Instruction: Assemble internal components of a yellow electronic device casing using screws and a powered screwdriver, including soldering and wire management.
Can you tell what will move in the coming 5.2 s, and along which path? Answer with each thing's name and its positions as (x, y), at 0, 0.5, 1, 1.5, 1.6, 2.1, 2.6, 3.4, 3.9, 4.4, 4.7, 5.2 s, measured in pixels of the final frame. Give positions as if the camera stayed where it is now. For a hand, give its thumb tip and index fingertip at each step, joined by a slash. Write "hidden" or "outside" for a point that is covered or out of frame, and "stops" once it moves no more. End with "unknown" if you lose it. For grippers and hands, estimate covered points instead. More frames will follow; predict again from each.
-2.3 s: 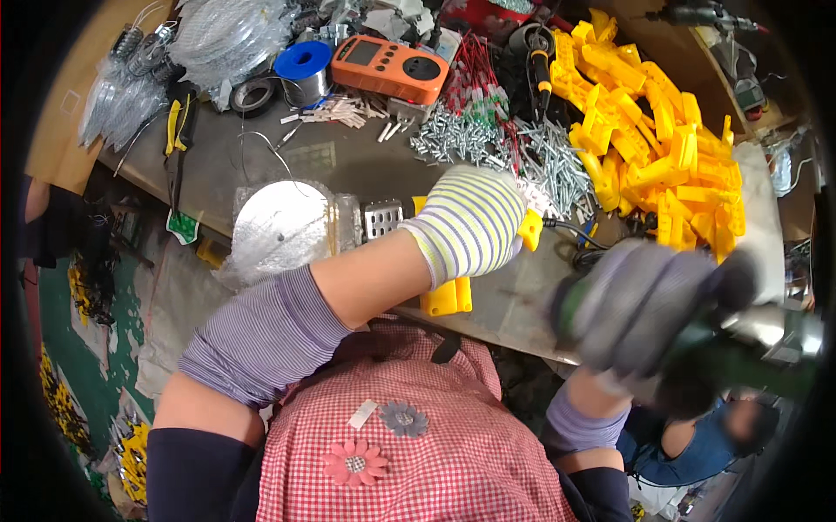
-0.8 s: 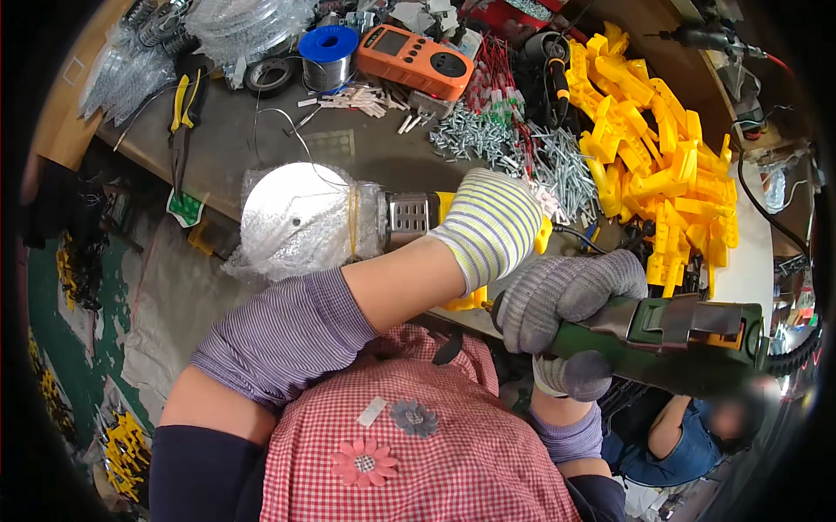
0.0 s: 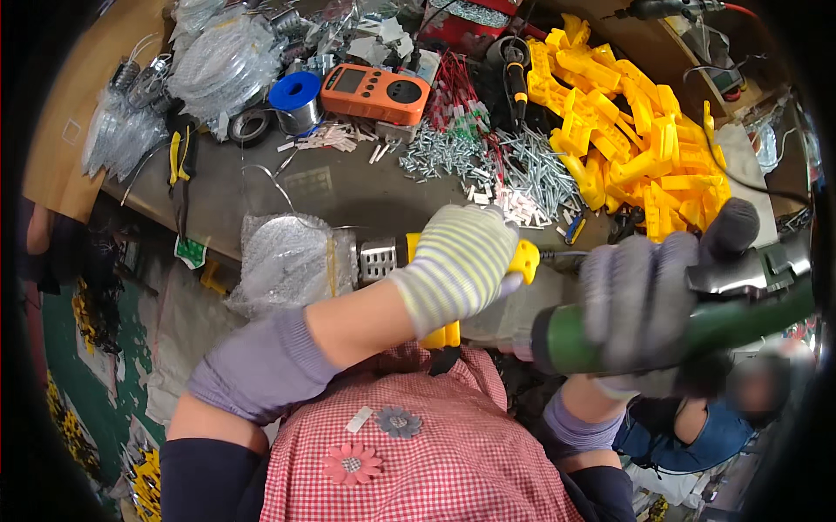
green electric screwdriver: (660, 326) (599, 289) (575, 292) (582, 297) (582, 297) (572, 299) (569, 304) (571, 270) (574, 267) (571, 265) (570, 263) (576, 145)
assembled yellow heating tool: (398, 258) (410, 268) (406, 273) (411, 274) (412, 276) (414, 278) (414, 281) (408, 272) (412, 283) (412, 282) (413, 279) (415, 273)
left hand: (500, 271)/(490, 244) (400, 310)/(403, 225) (389, 310)/(399, 229) (395, 314)/(400, 233) (391, 315)/(400, 235) (392, 314)/(418, 241) (392, 314)/(427, 243) (376, 305)/(379, 229) (377, 316)/(378, 250) (379, 312)/(374, 256) (381, 311)/(377, 254) (390, 303)/(415, 237)
right hand: (715, 406)/(714, 208) (671, 280)/(644, 250) (654, 271)/(622, 241) (657, 267)/(623, 239) (654, 265)/(619, 238) (638, 265)/(612, 248) (639, 271)/(614, 257) (649, 245)/(620, 220) (629, 235)/(615, 220) (621, 228)/(609, 214) (622, 226)/(609, 211) (576, 161)/(501, 90)

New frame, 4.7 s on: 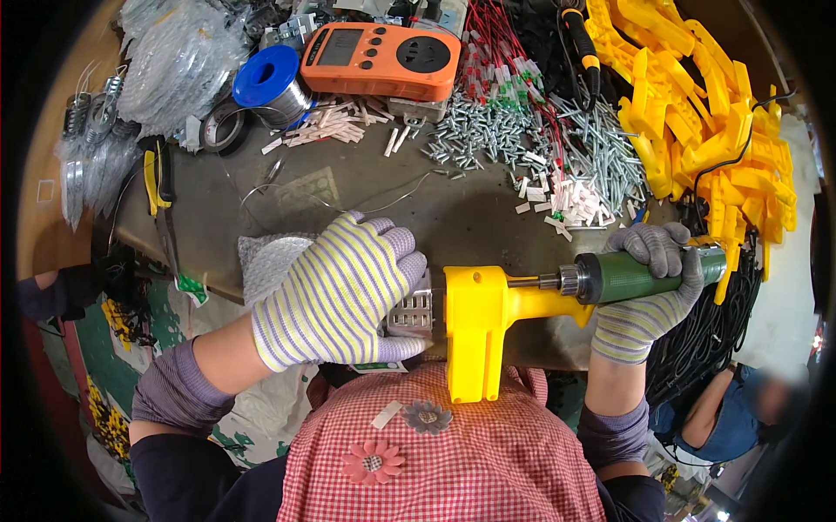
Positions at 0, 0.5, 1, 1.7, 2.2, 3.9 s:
green electric screwdriver: (632, 275) (756, 300) (714, 280) (622, 182) (735, 280) (724, 287)
assembled yellow heating tool: (451, 301) (454, 300) (459, 301) (444, 333) (458, 302) (216, 320)
left hand: (414, 339)/(405, 271) (424, 336)/(452, 252) (426, 338)/(453, 253) (421, 348)/(438, 279) (519, 318)/(565, 246) (177, 302)/(179, 308)
right hand: (700, 253)/(690, 233) (737, 378)/(629, 106) (581, 457)/(502, 218) (584, 423)/(652, 158) (720, 285)/(741, 287) (399, 400)/(378, 374)

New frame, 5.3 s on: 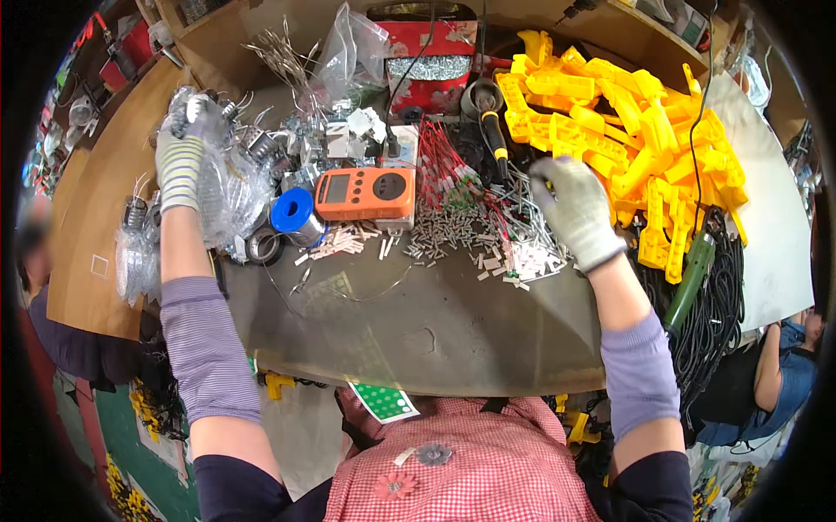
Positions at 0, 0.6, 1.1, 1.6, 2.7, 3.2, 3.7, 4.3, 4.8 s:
bubble-wrapped metal heating plate: (196, 124) (376, 356) (414, 359) (408, 367) (376, 349) (369, 354) (362, 354) (386, 363) (383, 364)
black plastic spacer ring: hidden hidden hidden (566, 167) (526, 328) (521, 358) (492, 354) (475, 369) (472, 375)
left hand: (192, 121)/(172, 128) (446, 396)/(459, 327) (437, 387)/(437, 327) (399, 374)/(410, 320) (409, 418)/(414, 373) (463, 370)/(463, 361) (454, 387)/(458, 331) (461, 403)/(468, 319) (475, 399)/(479, 345)
right hand: (529, 183)/(529, 175) (511, 162)/(500, 153) (527, 156)/(510, 149) (578, 175)/(569, 160) (525, 360)/(535, 329) (497, 398)/(511, 328) (476, 385)/(495, 308) (482, 415)/(481, 320) (511, 111)/(517, 109)

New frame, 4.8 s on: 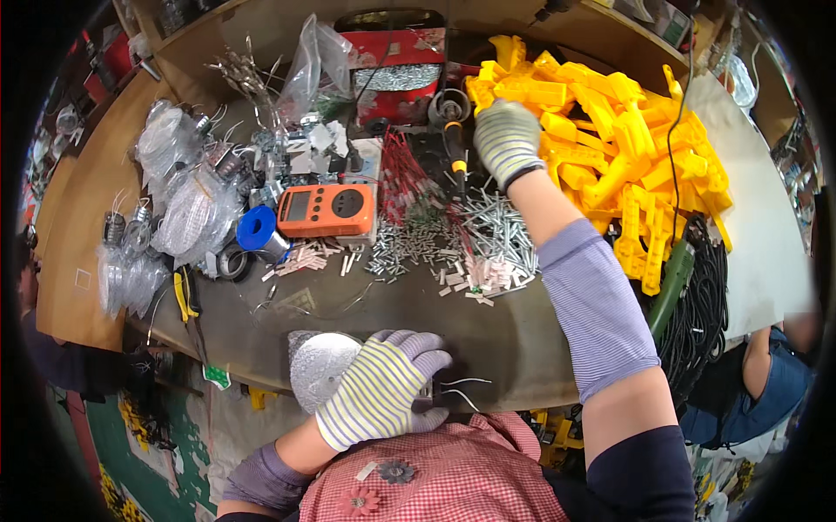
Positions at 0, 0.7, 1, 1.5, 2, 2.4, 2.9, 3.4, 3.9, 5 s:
bubble-wrapped metal heating plate: (350, 375) (374, 383) (374, 383) (374, 383) (374, 383) (374, 383) (374, 383) (374, 383) (352, 375) (355, 364)
black plastic spacer ring: (436, 389) (438, 382) (438, 382) (438, 382) (438, 382) (438, 382) (438, 382) hidden hidden (416, 383)
yellow plastic casing half: (503, 98) (401, 258) (402, 277) (425, 302) (448, 337) (397, 300) (441, 300) (432, 336) (484, 378) (460, 364)
long silver screw: hidden (503, 290) (493, 295) (475, 305) hidden hidden hidden hidden hidden hidden
left hand: (442, 412)/(445, 359) (390, 323)/(374, 271) (378, 331)/(367, 285) (398, 350)/(382, 287) (407, 370)/(389, 291) (365, 346)/(359, 279) (408, 351)/(377, 274) (381, 343)/(348, 253) (443, 414)/(448, 318) (429, 408)/(459, 310)
right hand: (488, 121)/(495, 119) (510, 278)/(510, 266) (519, 287)/(518, 287) (512, 319)/(495, 298) (469, 344)/(488, 316) (505, 241)/(502, 231) (483, 299)/(498, 277) (482, 338)/(448, 337) (516, 395)/(508, 366) (564, 341)/(585, 308)

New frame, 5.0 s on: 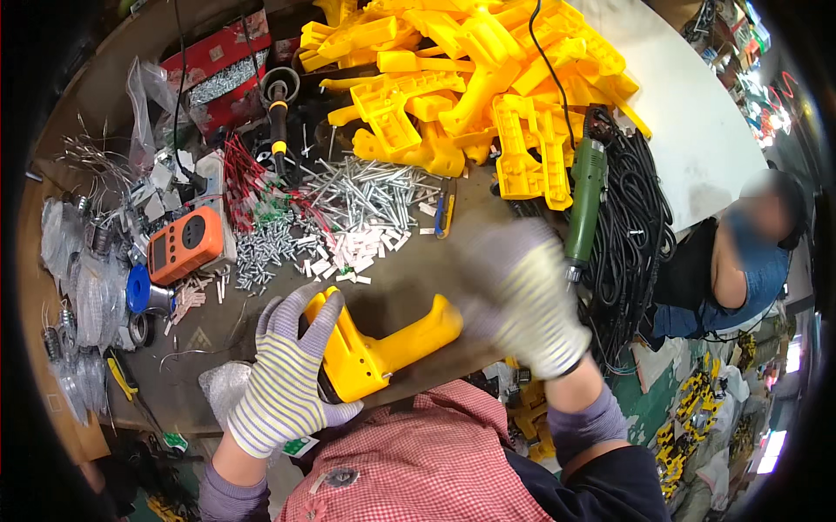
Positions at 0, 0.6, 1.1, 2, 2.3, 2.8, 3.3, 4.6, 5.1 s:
green electric screwdriver: (585, 206) (639, 227) (514, 286) (503, 268) (501, 267) (496, 266) (527, 310) (509, 319) (618, 168)
black plastic spacer ring: (327, 386) (338, 383) (335, 383) (344, 374) (344, 375) (345, 375) (333, 379) (318, 378) (329, 373)
left hand: (358, 406)/(343, 295) (367, 399)/(354, 291) (365, 400)/(350, 292) (364, 406)/(328, 347) (363, 405)/(330, 347) (364, 406)/(329, 347) (355, 404)/(318, 346) (354, 396)/(320, 347) (344, 401)/(311, 345)
right hand: (478, 297)/(489, 254) (660, 222)/(626, 173) (599, 241)/(542, 228) (549, 213)/(521, 212) (536, 210)/(516, 210) (534, 208)/(513, 206) (593, 263)/(561, 253) (566, 276)/(535, 268) (620, 197)/(632, 147)

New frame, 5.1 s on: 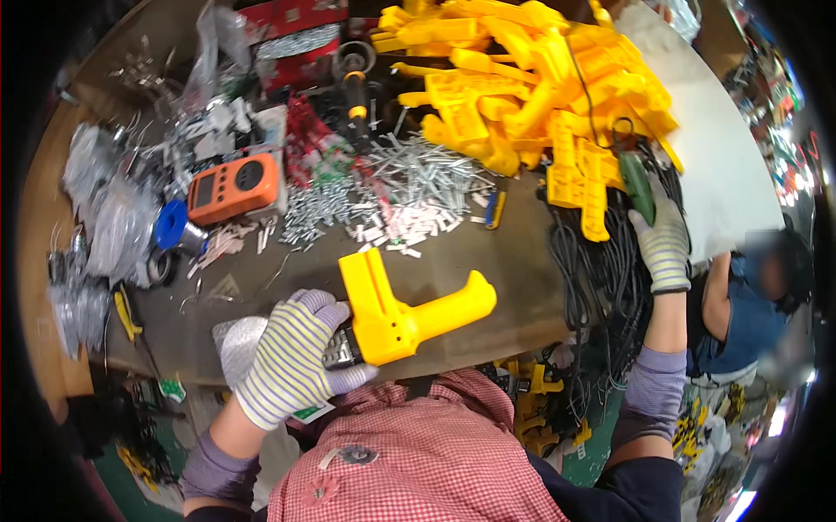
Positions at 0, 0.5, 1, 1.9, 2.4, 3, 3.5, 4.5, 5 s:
green electric screwdriver: (639, 189) (636, 212) stops
bubble-wrapped metal heating plate: (272, 352) (278, 379) (273, 344) (270, 348) (270, 348) (270, 348) (270, 348) (262, 346) (265, 344)
black plastic spacer ring: (354, 343) (360, 353) (347, 326) (345, 325) (345, 325) (345, 325) (345, 325) (347, 329) (349, 332)
yellow plastic casing half: (396, 320) (408, 331) (388, 318) (382, 318) (376, 331) stops
indicator light with red wires: hidden hidden hidden (467, 260) (431, 309) (418, 311) (422, 329) (462, 298) (437, 307)
left hand: (364, 373)/(340, 314) (292, 397)/(291, 352) (306, 394)/(306, 367) (348, 219)/(346, 208) (382, 168)/(377, 169) (389, 178)/(387, 160) (355, 259)/(349, 239) (365, 377)/(348, 352) (354, 359)/(339, 312)
right hand: (638, 216)/(654, 171) (433, 218)/(432, 197) (429, 237)/(423, 208) (430, 272)/(430, 260) (407, 305)/(395, 297) (408, 313)/(396, 299) (413, 314)/(401, 306) (425, 319)/(426, 310) (417, 325)/(410, 311)

